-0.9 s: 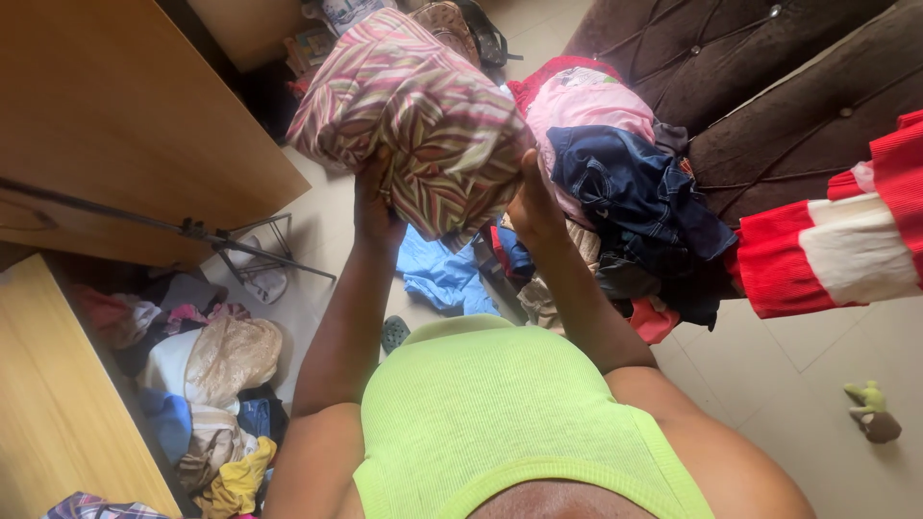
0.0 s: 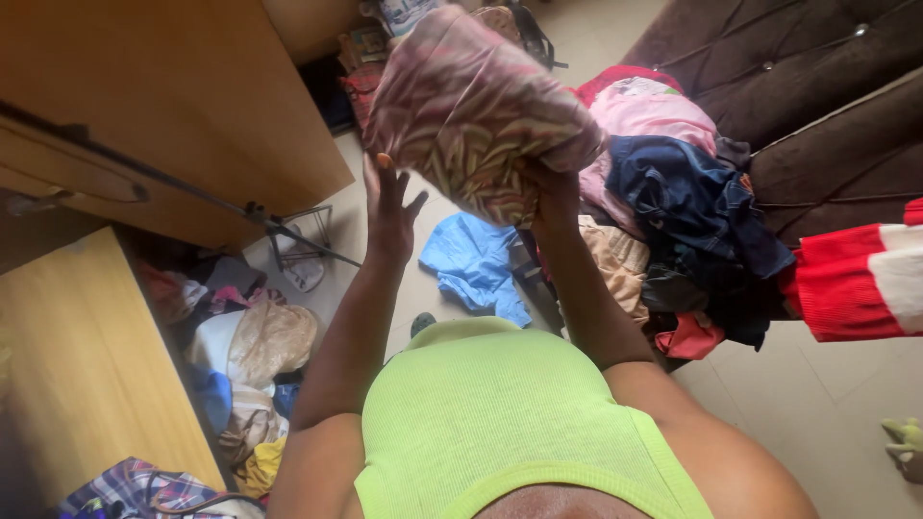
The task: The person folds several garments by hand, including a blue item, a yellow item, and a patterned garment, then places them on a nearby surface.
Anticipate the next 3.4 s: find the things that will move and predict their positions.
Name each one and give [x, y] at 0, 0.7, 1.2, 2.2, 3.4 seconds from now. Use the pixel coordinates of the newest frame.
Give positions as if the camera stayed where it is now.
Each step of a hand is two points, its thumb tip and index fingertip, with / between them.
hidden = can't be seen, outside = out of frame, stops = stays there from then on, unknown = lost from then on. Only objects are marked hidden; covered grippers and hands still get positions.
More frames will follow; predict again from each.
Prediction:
folded pink leaf-patterned cloth: [479, 115] [348, 130] [307, 166] [233, 331] outside
left hand: [379, 166]/[370, 156] [330, 211]/[347, 158] [279, 242]/[277, 202] [212, 433]/[220, 359] outside
right hand: [520, 164]/[532, 130] [422, 168]/[405, 149] [411, 194]/[386, 195] [316, 284]/[276, 290] outside

